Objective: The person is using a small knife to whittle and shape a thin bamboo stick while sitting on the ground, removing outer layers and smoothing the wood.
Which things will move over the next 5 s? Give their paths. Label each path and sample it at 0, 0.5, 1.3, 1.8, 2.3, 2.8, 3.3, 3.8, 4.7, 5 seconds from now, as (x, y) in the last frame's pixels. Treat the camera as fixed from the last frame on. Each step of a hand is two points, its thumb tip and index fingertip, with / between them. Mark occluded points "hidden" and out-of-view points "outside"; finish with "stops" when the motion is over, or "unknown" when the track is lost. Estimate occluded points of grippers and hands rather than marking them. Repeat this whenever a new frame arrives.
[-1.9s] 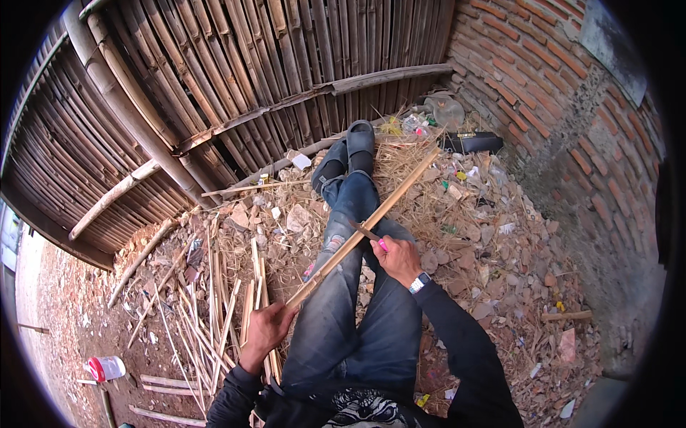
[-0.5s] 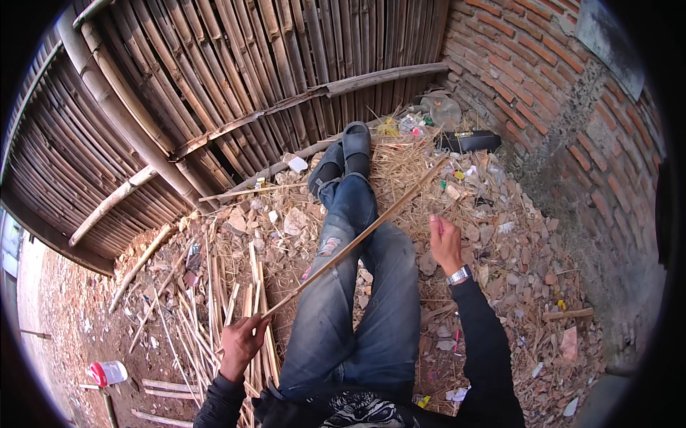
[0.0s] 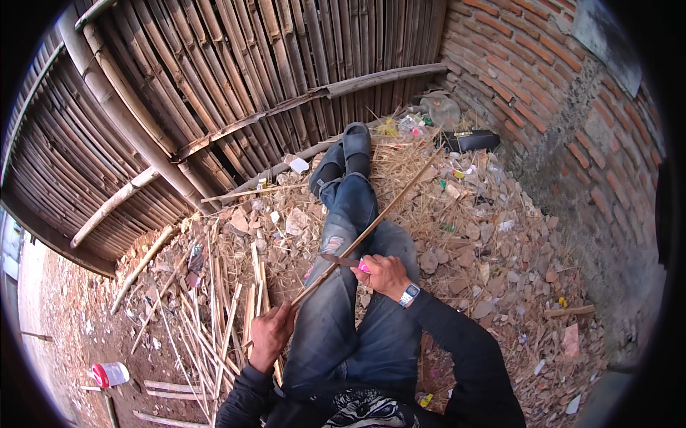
thin bamboo strip: (356, 242) (356, 240) (341, 253) (343, 227) (342, 250) (351, 250) (358, 243) (349, 246) (356, 238) (359, 237)
small knife with pink handle: (349, 263) (411, 218) (427, 189) (430, 188) (433, 186) (382, 221) (337, 266) (352, 239) (354, 248) (359, 245)
left hand: (295, 309)/(289, 304) (278, 321)/(272, 317) (256, 332)/(251, 328) (257, 329)/(250, 329) (266, 323)/(260, 319) (267, 320)/(263, 316) (299, 304)/(292, 302) (290, 311)/(281, 311) (303, 309)/(294, 308) (301, 310)/(291, 308)
right hand: (351, 269)/(369, 267) (411, 219)/(417, 227) (428, 198)/(434, 205) (473, 235)/(481, 240) (440, 190)/(437, 207) (387, 226)/(390, 242) (346, 268)/(353, 285) (363, 241)/(368, 255) (354, 258)/(362, 278) (363, 254)/(366, 276)

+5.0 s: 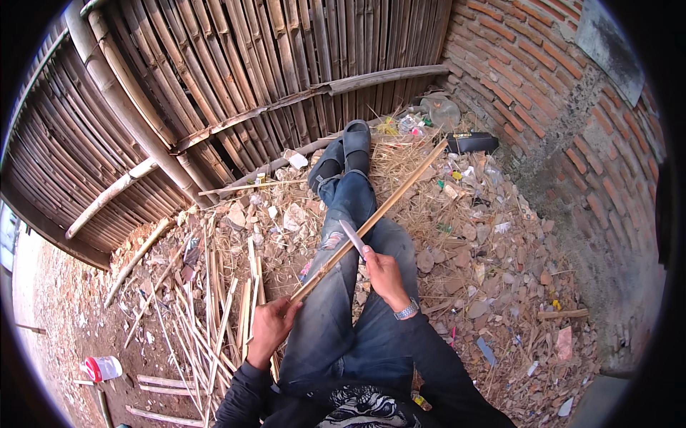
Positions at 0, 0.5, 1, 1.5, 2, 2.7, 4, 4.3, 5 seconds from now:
small knife with pink handle: (358, 242) (340, 248) (423, 229) (404, 201) (346, 251) (385, 235) (372, 251) (363, 258) (362, 260)
left hand: (299, 306)/(290, 304) (299, 302)/(296, 296) (305, 304)/(303, 308) (279, 312)/(273, 329) (287, 312)/(282, 326) (279, 312)/(275, 315) (279, 312)/(275, 314) (285, 309)/(280, 310) (296, 301)/(291, 302)
right hand: (362, 251)/(365, 273) (332, 264)/(336, 265) (404, 243)/(409, 251) (408, 207)/(407, 219) (352, 254)/(358, 268) (388, 243)/(389, 252) (374, 257)/(379, 274) (369, 265)/(375, 281) (362, 270)/(370, 285)

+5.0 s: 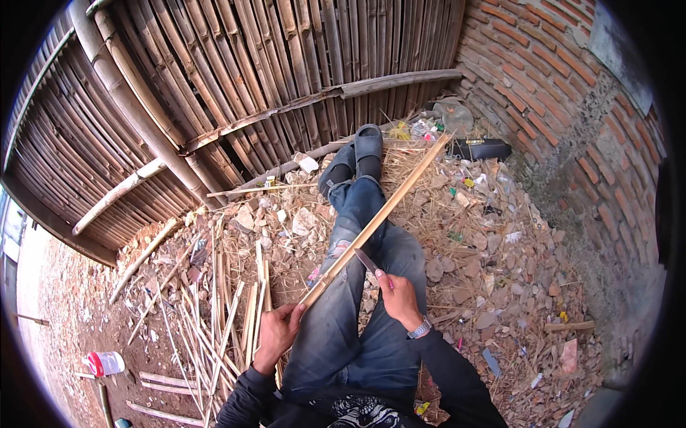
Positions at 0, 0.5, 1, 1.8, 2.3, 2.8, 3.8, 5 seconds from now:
thin bamboo strip: (368, 231) (367, 232) (378, 229) (360, 248) (348, 259) (349, 260) (332, 274) (366, 239)
small knife with pink handle: (372, 267) (366, 272) (372, 263) (380, 270) (373, 256) (440, 195) (421, 203) (345, 275)
left hand: (304, 307)/(298, 308) (308, 301)/(304, 305) (311, 307)/(308, 310) (280, 333)/(278, 345) (261, 346)/(259, 348) (255, 340)/(253, 341) (248, 347)/(255, 359) (307, 312)/(317, 326)
right hand: (372, 278)/(379, 293) (371, 282)/(376, 298) (359, 279)/(368, 281) (377, 279)/(384, 287) (367, 258)/(379, 277) (435, 203)/(439, 225) (411, 209)/(422, 219) (346, 283)/(364, 288)

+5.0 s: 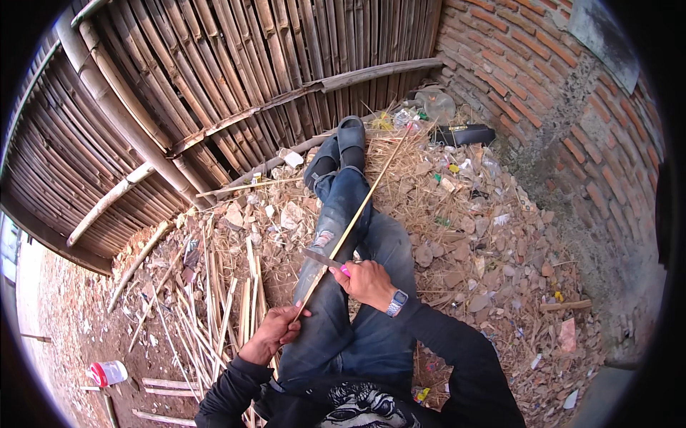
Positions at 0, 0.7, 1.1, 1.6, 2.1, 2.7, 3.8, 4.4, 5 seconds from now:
thin bamboo strip: (349, 227) (325, 262) (322, 277) (351, 225) (345, 233) (337, 248) (340, 251) (328, 265) (343, 247)
small knife with pink handle: (331, 263) (392, 203) (465, 189) (322, 274) (377, 206) (344, 255) (390, 202) (414, 181) (352, 248)
left hand: (297, 303)/(308, 316) (245, 355)/(254, 366) (241, 364)/(250, 374) (295, 306)/(307, 317) (286, 317)/(298, 328) (254, 347)/(263, 356) (261, 335)/(267, 349) (250, 345)/(260, 357) (274, 333)/(285, 345)
right hand: (333, 272)/(351, 276) (394, 204)/(402, 220) (462, 185)/(457, 207) (327, 278)/(349, 290) (376, 220)/(390, 237) (354, 250)/(372, 258) (393, 212)/(404, 226) (404, 181)/(417, 202) (346, 254)/(362, 268)

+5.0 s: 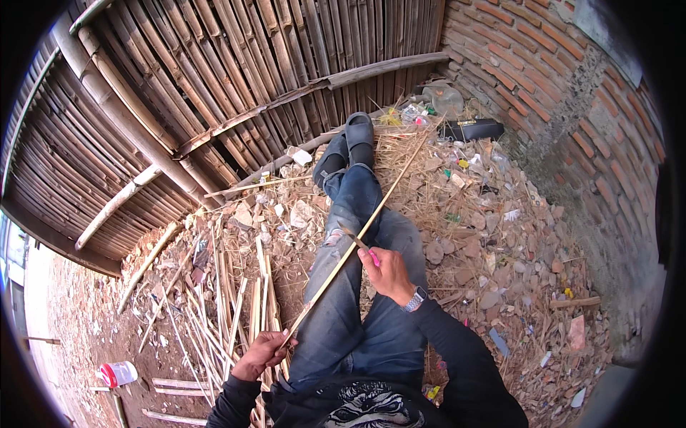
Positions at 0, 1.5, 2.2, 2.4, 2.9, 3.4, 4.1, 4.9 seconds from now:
thin bamboo strip: (354, 245) (334, 256) (334, 261) (334, 260) (337, 259) (338, 260) (342, 259) (366, 229)
small knife with pink handle: (362, 246) (379, 219) (431, 185) (451, 167) (378, 217) (399, 196) (366, 223) (336, 275)
left hand: (284, 333)/(296, 344) (251, 347)/(250, 364) (241, 346)/(240, 357) (244, 345)/(243, 357) (251, 346)/(248, 360) (251, 345)/(256, 357) (264, 350)/(268, 365) (305, 309)/(312, 325)
right hand: (357, 252)/(373, 267) (387, 223)/(400, 234) (429, 192)/(437, 212) (448, 170)/(453, 194) (379, 225)/(392, 238) (406, 200)/(410, 209) (376, 225)/(379, 234) (349, 274)/(357, 282)

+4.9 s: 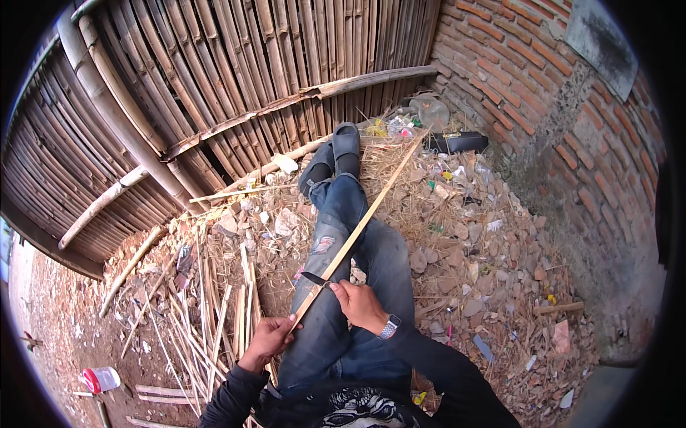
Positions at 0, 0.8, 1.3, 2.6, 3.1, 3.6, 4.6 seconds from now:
thin bamboo strip: (353, 238) (341, 254) (346, 245) (364, 231) (366, 232) (350, 243) (348, 258)
small knife with pink handle: (324, 282) (377, 210) (343, 250) (351, 246) (326, 299) (492, 221) (359, 250)
left hand: (292, 316)/(299, 332) (268, 338)/(263, 357) (280, 329)/(276, 349) (307, 304)/(310, 320) (309, 304)/(306, 314) (279, 330)/(288, 344) (284, 335)/(280, 354)
right hand: (336, 281)/(344, 289) (386, 216)/(386, 226) (356, 247)/(360, 254) (352, 255)/(352, 273) (334, 296)/(345, 301) (473, 228)/(477, 233) (368, 254)/(368, 264)

